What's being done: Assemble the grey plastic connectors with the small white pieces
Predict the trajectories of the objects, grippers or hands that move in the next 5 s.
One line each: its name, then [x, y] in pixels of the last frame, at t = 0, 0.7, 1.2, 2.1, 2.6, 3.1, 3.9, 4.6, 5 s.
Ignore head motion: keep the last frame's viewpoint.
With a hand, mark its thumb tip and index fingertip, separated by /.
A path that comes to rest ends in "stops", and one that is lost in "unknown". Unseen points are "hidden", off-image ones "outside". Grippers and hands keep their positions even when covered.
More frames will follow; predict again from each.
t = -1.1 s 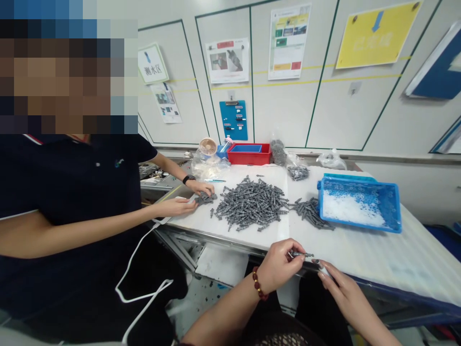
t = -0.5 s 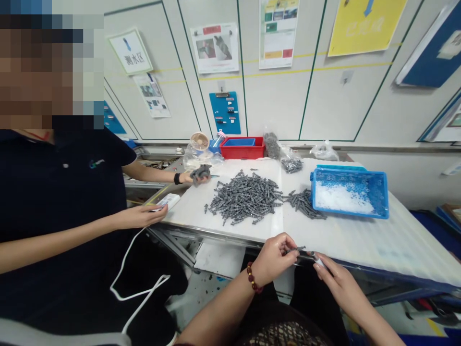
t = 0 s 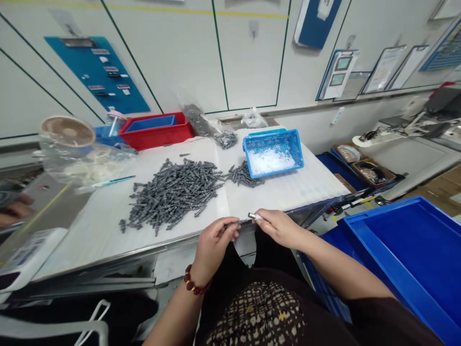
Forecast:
small white and metal hand tool: [256, 217] [250, 228] [248, 233] [242, 236] [233, 240] [224, 243] [248, 233] [256, 230] [256, 233]
grey plastic connector: [236, 223] [239, 229] [237, 234] [233, 239] [217, 248] [211, 251] [234, 235] [243, 231] [243, 233]
left hand: [234, 225]/[237, 221] [235, 233]/[239, 231] [237, 235]/[241, 237] [232, 243]/[233, 241] [217, 249]/[219, 245] [211, 254]/[213, 250] [237, 236]/[241, 232] [242, 233]/[248, 229] [242, 235]/[248, 231]
right hand: [255, 219]/[256, 226] [254, 231]/[257, 234] [252, 235]/[256, 237] [238, 238]/[249, 243] unknown

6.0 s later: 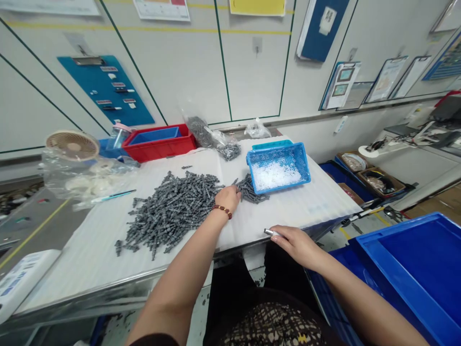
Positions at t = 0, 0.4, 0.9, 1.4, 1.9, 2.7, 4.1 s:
small white and metal hand tool: [270, 232] [274, 226] [267, 245] [262, 256] [255, 259] [260, 247] [252, 257]
grey plastic connector: hidden hidden [246, 247] [243, 264] [234, 265] [235, 254] [236, 258]
left hand: [239, 194]/[239, 194] [238, 196]/[239, 194] [249, 248]/[252, 248] [249, 265]/[251, 260] [240, 265]/[246, 261] [236, 256]/[242, 252] [245, 255]/[237, 264]
right hand: [272, 235]/[267, 234] [277, 228]/[279, 237] [272, 248]/[273, 252] [256, 261]/[269, 258] [259, 262]/[262, 266] [256, 251]/[266, 252] [255, 263]/[263, 257]

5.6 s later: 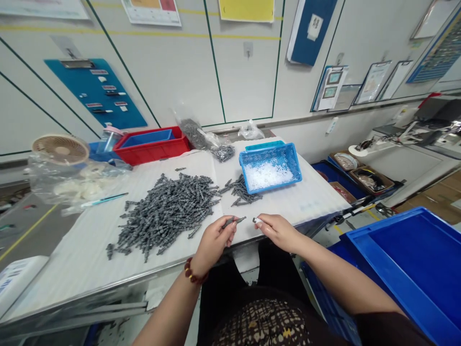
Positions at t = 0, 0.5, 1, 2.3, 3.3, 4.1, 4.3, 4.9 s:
small white and metal hand tool: [257, 220] [257, 240] [253, 248] [247, 254] [248, 253] [250, 244] stops
grey plastic connector: [234, 221] [238, 245] [229, 252] [232, 258] [233, 257] [223, 246] hidden hidden
left hand: [234, 221]/[238, 220] [232, 247]/[240, 243] [232, 254]/[236, 254] [239, 258]/[243, 253] [235, 257]/[242, 255] [219, 245]/[226, 241] [181, 211]/[186, 203] [222, 248]/[230, 234]
right hand: [257, 223]/[258, 231] [257, 242]/[262, 249] [252, 252]/[258, 253] [246, 260]/[252, 258] [250, 257]/[253, 259] [247, 247]/[255, 252] stops

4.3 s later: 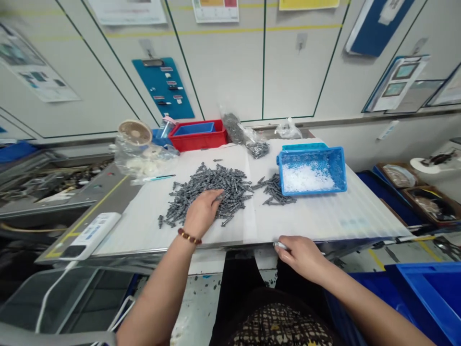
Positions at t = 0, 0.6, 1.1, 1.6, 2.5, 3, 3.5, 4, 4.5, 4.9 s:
small white and metal hand tool: [280, 245] [281, 246] [279, 258] [278, 262] [276, 259] [284, 245] [286, 244] [286, 245] [277, 260] [279, 258]
grey plastic connector: hidden [259, 239] [271, 260] [270, 263] [264, 260] hidden hidden hidden hidden hidden
grey plastic connector: hidden hidden hidden hidden hidden hidden hidden [271, 243] [268, 259] [270, 258]
left hand: [219, 200]/[224, 193] [256, 244]/[263, 232] [265, 261]/[271, 256] [270, 267]/[278, 258] [265, 262]/[270, 258] [225, 207]/[223, 192] [266, 199]/[266, 199] [265, 244]/[268, 244] [268, 261]/[269, 263] [267, 260]/[272, 260]
right hand: [277, 246]/[284, 255] [281, 249]/[284, 257] [281, 261]/[285, 266] [276, 266]/[282, 270] [273, 261]/[281, 266] [283, 247]/[283, 254] [285, 246]/[278, 243] [287, 249]/[290, 256] [281, 266]/[284, 268] [279, 261]/[284, 266]

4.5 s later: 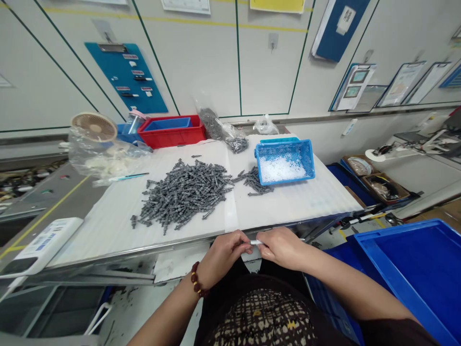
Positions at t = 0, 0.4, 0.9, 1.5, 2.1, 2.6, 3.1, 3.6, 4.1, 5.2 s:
small white and metal hand tool: [256, 242] [259, 240] [259, 241] [268, 229] [266, 219] [252, 235] [250, 241] [251, 243] [257, 233] [276, 223]
grey plastic connector: [248, 242] [249, 241] [250, 242] [209, 210] hidden hidden hidden hidden hidden hidden
grey plastic connector: hidden hidden hidden hidden [251, 195] [242, 234] [239, 242] [241, 244] [220, 224] hidden
left hand: [248, 243]/[249, 246] [247, 243]/[251, 243] [247, 244]/[251, 243] [210, 212]/[214, 206] [248, 197]/[252, 198] [242, 236]/[246, 236] [239, 243]/[244, 240] [238, 246]/[244, 244] [215, 226]/[219, 223] [268, 166]/[270, 167]
right hand: [260, 247]/[263, 249] [258, 243]/[263, 247] [256, 244]/[264, 247] [264, 233]/[270, 236] [267, 222]/[263, 223] [257, 237]/[258, 243] [251, 243]/[253, 248] [249, 245]/[257, 250] [254, 236]/[259, 240] [273, 224]/[272, 230]

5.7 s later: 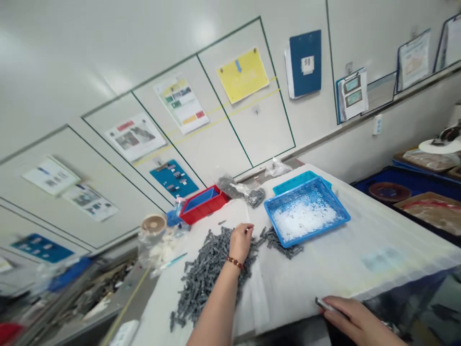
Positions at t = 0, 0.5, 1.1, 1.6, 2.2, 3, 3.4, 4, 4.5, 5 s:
small white and metal hand tool: [325, 306] [328, 310] [333, 315] [330, 322] [292, 291] [286, 313] [289, 328] [296, 333] stops
grey plastic connector: hidden hidden hidden hidden [263, 285] [259, 323] [264, 335] [272, 343] [268, 336] [270, 338]
left hand: [250, 228]/[254, 227] [261, 240]/[263, 237] [258, 245]/[260, 244] [272, 246]/[270, 242] [267, 284]/[266, 282] [260, 326]/[267, 315] [267, 336]/[272, 337] [278, 345]/[281, 344] [274, 337]/[282, 332] [274, 340]/[282, 336]

